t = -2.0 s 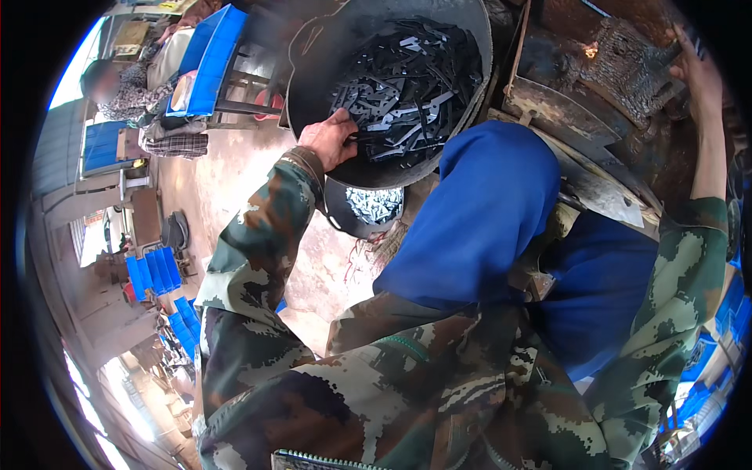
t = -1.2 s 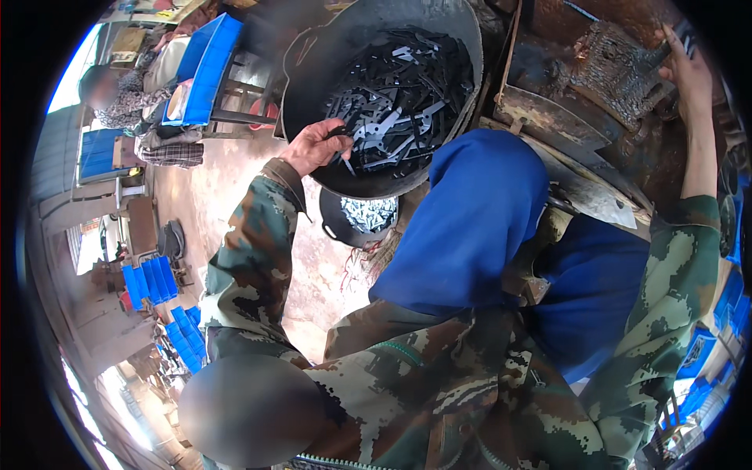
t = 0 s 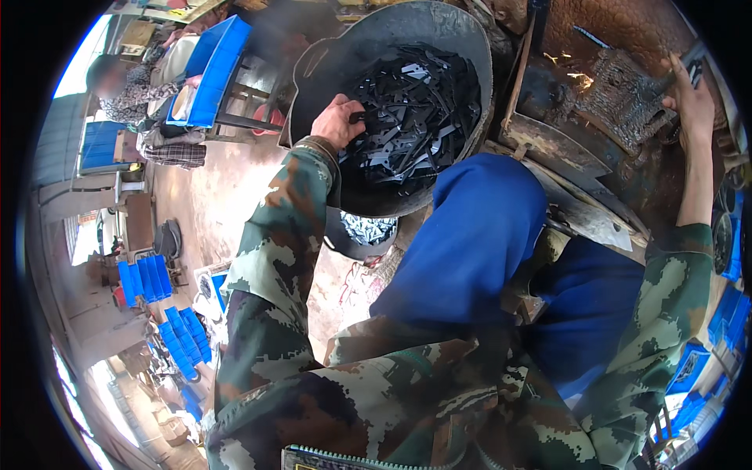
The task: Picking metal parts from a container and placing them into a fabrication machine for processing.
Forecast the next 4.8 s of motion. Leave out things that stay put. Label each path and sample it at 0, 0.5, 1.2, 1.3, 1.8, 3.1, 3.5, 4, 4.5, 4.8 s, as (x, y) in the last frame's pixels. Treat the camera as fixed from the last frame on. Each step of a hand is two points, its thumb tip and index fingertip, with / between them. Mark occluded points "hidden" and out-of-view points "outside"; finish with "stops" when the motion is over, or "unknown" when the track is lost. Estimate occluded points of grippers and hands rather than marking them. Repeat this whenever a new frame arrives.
hinged metal clamp fixture with lever handle: (626, 99) (624, 98) (625, 100) (621, 98) (629, 97) (644, 104) (628, 95) (625, 102) (631, 105) (627, 94)
bunch of dark plier halves with bright ground jaws: (696, 76) (695, 75) (695, 76) (691, 74) (694, 73) hidden (713, 94) (702, 82) (704, 85) (705, 102)
handful of dark plier blanks: (358, 116) (334, 84) (399, 90) (403, 99) outside hidden hidden hidden hidden (724, 121)
steel plier half: (591, 38) (590, 37) (592, 39) (587, 38) (592, 36) (613, 51) (604, 44) (597, 40) (600, 41) (610, 49)
left hand: (360, 124)/(360, 109) (330, 94)/(329, 92) (397, 105)/(390, 102) (386, 110)/(384, 99) (516, 10)/(533, 9) (688, 91)/(686, 79) (691, 97)/(691, 95) (681, 312)/(690, 277) (701, 301)/(713, 268) (714, 134)/(713, 126)
right hand: (675, 58)/(670, 55) (675, 58)/(670, 54) (673, 59)/(667, 60) (668, 57)/(662, 59) (671, 53)/(667, 58) (698, 97)/(692, 82) (689, 80)/(682, 74) (678, 65)/(671, 66) (681, 65)/(676, 68) (695, 104)/(689, 92)

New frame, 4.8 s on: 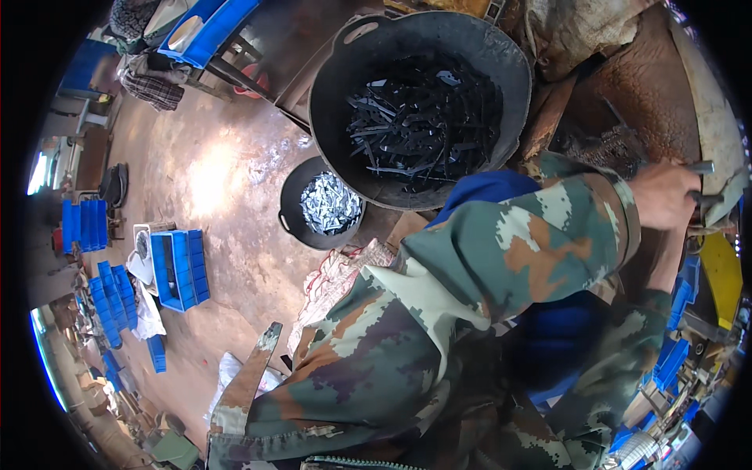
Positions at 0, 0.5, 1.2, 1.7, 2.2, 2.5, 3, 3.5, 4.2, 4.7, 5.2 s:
hinged metal clamp fixture with lever handle: (617, 153) (613, 222) (609, 209) (609, 209) (609, 209) (609, 209) (609, 209) (609, 209) (621, 209) (634, 187) (639, 179)
bunch of dark plier halves with bright ground jaws: (684, 176) (676, 200) (659, 236) (665, 222) (664, 229) (661, 242) (650, 251) (658, 251) (634, 253) (688, 179) (686, 163)
handful of dark plier blanks: (700, 197) (663, 161) (607, 154) (656, 174) (617, 147) (605, 161) (603, 164) (611, 136) (648, 130) (663, 144) (665, 154)
steel plier half: (613, 112) (613, 135) (611, 174) (649, 188) (639, 203) (643, 212) (646, 225) hidden hidden hidden hidden
left hand: (690, 204)/(690, 198) (648, 170)/(639, 162) (596, 157)/(595, 145) (653, 193)/(642, 195) (609, 148)/(605, 153) (596, 155)/(594, 157) (590, 159)/(593, 159) (604, 135)/(597, 127) (636, 135)/(628, 126) (651, 149)/(642, 145) (652, 162)/(643, 154)
right hand: (675, 176)/(672, 165) (595, 269)/(594, 250) (656, 219)/(649, 211) (660, 203)/(657, 196) (662, 213)/(654, 208) (668, 222)/(660, 217) (670, 235)/(661, 228) (649, 236)/(643, 233) (616, 242)/(625, 224) (669, 159)/(665, 159) (673, 144)/(665, 138)

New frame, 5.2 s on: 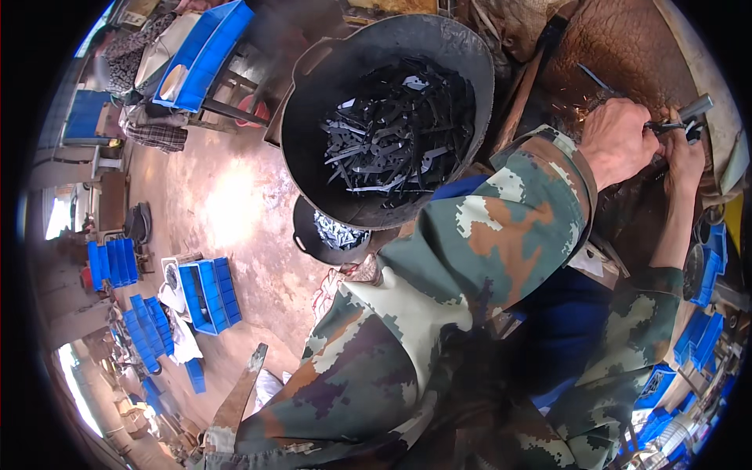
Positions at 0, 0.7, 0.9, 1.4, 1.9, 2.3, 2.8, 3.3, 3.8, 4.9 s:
hinged metal clamp fixture with lever handle: (644, 159) (614, 138) stops
handful of dark plier blanks: (663, 126) (353, 157) (356, 160) (380, 120) (365, 107) (332, 102) (331, 123) (370, 180) (368, 131) (376, 126)
left hand: (649, 138)/(638, 129) (357, 175)/(341, 164) (359, 175)/(348, 157) (375, 135)/(369, 118) (368, 118)/(367, 116) (313, 81)/(320, 84) (336, 135)/(342, 133) (359, 191)/(363, 172) (372, 143)/(375, 129) (372, 143)/(376, 153)

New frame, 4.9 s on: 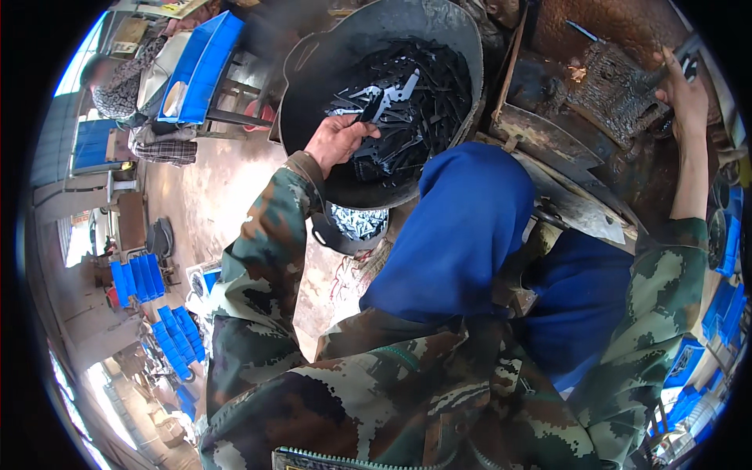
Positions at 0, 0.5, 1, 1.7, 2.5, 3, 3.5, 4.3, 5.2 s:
hinged metal clamp fixture with lever handle: (618, 92) (618, 91) (618, 92) (612, 90) (632, 119) (646, 118) (645, 151) (615, 152) (615, 152)
bunch of dark plier halves with bright ground jaws: (689, 68) (690, 68) (689, 69) (682, 66) (682, 67) (690, 76) (664, 202) (698, 179) (683, 157)
handful of dark plier blanks: (371, 109) (361, 113) (383, 94) (464, 36) (646, 43) (654, 49) (651, 61) (597, 78) (612, 60)
steel plier half: (582, 31) (584, 32) (584, 33) (581, 30) (578, 28) (584, 35) (599, 58) (621, 103) (635, 126)
left hand: (370, 126)/(375, 135) (364, 125)/(358, 121) (385, 124)/(379, 108) (455, 49)/(457, 48) (653, 69)/(646, 83) (651, 69)/(642, 79) (645, 82)/(632, 82) (592, 93)/(581, 84) (602, 72)/(603, 84)
right hand: (664, 52)/(658, 53) (665, 52)/(658, 53) (664, 52)/(657, 54) (661, 48)/(657, 50) (660, 46)/(658, 56) (668, 58)/(662, 66) (633, 197)/(641, 177) (693, 158)/(682, 153) (672, 133)/(664, 130)

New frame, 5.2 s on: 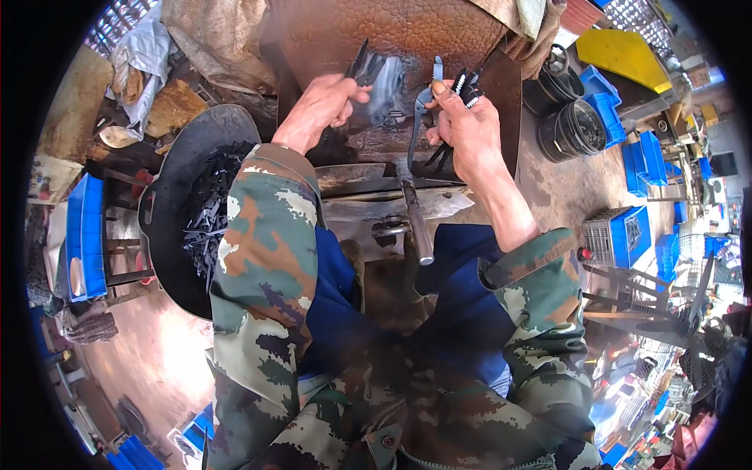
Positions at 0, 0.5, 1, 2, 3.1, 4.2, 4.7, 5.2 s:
hinged metal clamp fixture with lever handle: (397, 143) (397, 143) (397, 143) (419, 109) (412, 86) (391, 87) stops
bunch of dark plier halves with bright ground jaws: (464, 96) (503, 120) (504, 121) (466, 138) (450, 17) (444, 16) stops
handful of dark plier blanks: (362, 68) (380, 103) (373, 87) (363, 49) (374, 46) (211, 179) (214, 182) (207, 182)
steel plier half: (422, 103) (480, 102) hidden hidden hidden hidden hidden hidden
steel plier half: hidden hidden (389, 112) hidden (341, 56) stops
left hand: (357, 86)/(366, 94) (368, 114)/(371, 111) (370, 98)/(364, 101) (364, 65)/(359, 67) (370, 70)/(363, 65) (215, 191)/(209, 182) (218, 191)/(216, 189) (205, 194)/(207, 187)
right hand: (438, 87)/(433, 89) (503, 84)/(486, 97) (491, 95)/(479, 106) (447, 137)/(450, 114) (417, 20)/(416, 23) stops

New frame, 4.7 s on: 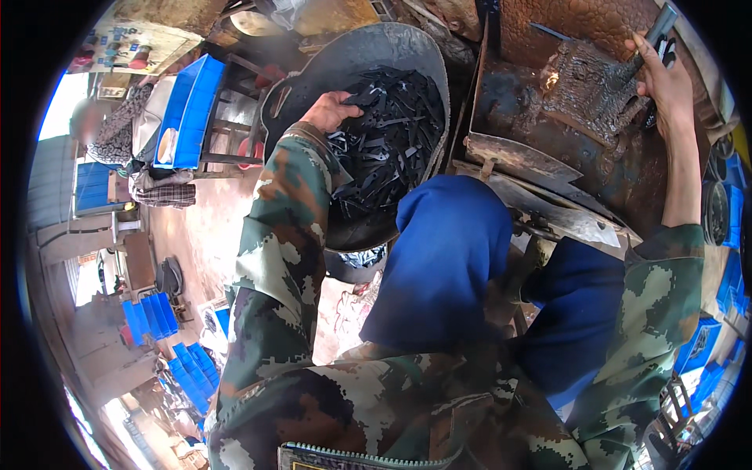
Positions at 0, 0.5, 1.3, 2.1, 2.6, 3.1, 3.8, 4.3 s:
handful of dark plier blanks: (358, 101) (352, 99) (330, 116) (365, 114) (381, 130) (406, 122) (400, 122) (451, 77)
left hand: (361, 112)/(358, 109) (346, 110)/(350, 104) (313, 127)/(327, 115) (371, 127)/(366, 124) (387, 141)/(380, 129) (403, 139)/(401, 121) (384, 140)/(392, 136) (429, 91)/(443, 75)

